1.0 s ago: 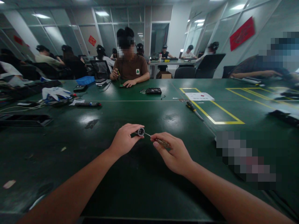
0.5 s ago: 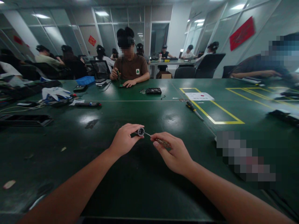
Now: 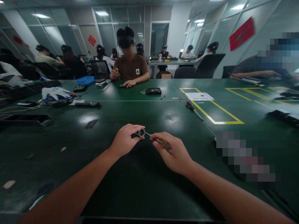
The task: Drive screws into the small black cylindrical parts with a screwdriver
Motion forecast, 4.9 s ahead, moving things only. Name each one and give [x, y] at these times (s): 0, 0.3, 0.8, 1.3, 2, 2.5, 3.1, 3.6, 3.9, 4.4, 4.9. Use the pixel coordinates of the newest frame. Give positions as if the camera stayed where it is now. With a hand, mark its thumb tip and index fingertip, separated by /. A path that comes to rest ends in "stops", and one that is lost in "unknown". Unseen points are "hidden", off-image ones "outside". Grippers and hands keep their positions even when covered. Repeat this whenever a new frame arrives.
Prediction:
small screwdriver with amber handle: [160, 141] [160, 141] [156, 142] [154, 141] [157, 136] [156, 139] [156, 141] [158, 133] [159, 132] [158, 135] [157, 134]
left hand: [143, 136]/[145, 128] [143, 136]/[146, 128] [143, 137]/[145, 129] [143, 135]/[143, 127] [143, 136]/[142, 133] stops
right hand: [156, 143]/[150, 139] [156, 142]/[150, 138] [154, 143]/[147, 139] [150, 143]/[146, 138] [154, 136]/[150, 134] [152, 139]/[149, 137] [151, 142]/[147, 140] [157, 130]/[154, 130] [160, 128]/[156, 130] [155, 135]/[151, 133] [156, 132]/[152, 132]

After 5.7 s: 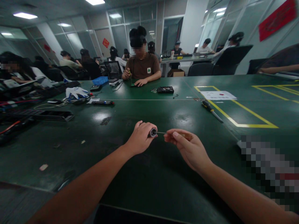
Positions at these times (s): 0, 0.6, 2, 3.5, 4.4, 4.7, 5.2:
small black cylindrical part with silver rim: [153, 133] [153, 132] [154, 134] [154, 130] [154, 131] [157, 136] [158, 137]
small screwdriver with amber handle: [174, 134] [176, 133] [176, 132] [173, 133] [175, 135] [178, 135] [181, 132]
left hand: [156, 135]/[156, 132] [154, 133]/[155, 132] [155, 134]/[157, 134] [154, 133]/[156, 129] [155, 134]/[157, 130] [155, 137]/[160, 135] [158, 139]/[162, 137]
right hand: [173, 132]/[168, 132] [176, 129]/[172, 131] [176, 128]/[172, 131] [172, 131]/[169, 130] [172, 134]/[168, 132] [172, 131]/[168, 134] [178, 125]/[175, 132]

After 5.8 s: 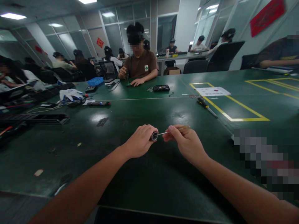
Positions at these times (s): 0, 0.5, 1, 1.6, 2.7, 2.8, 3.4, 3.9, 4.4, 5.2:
left hand: [154, 138]/[157, 135] [154, 138]/[156, 133] [150, 133]/[157, 127] [150, 132]/[156, 127] [151, 132]/[157, 127] [151, 132]/[157, 127] [154, 135]/[157, 128] [153, 134]/[157, 129] [153, 133]/[157, 126] [153, 134]/[158, 126]
right hand: [168, 125]/[166, 133] [167, 129]/[164, 132] [169, 127]/[168, 129] [170, 126]/[168, 128] [173, 124]/[172, 128] [173, 124]/[171, 128] [165, 132]/[163, 134] [163, 133]/[163, 135] [166, 130]/[165, 132] [166, 129]/[164, 131]

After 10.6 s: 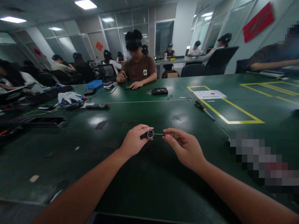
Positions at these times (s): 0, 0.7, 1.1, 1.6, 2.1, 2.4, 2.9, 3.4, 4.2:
right hand: [165, 136]/[162, 131] [168, 131]/[166, 130] [168, 134]/[166, 131] [168, 131]/[165, 130] [172, 125]/[170, 128] [168, 131]/[166, 129] [168, 128]/[167, 131] [170, 125]/[168, 131] [168, 130]/[166, 130]

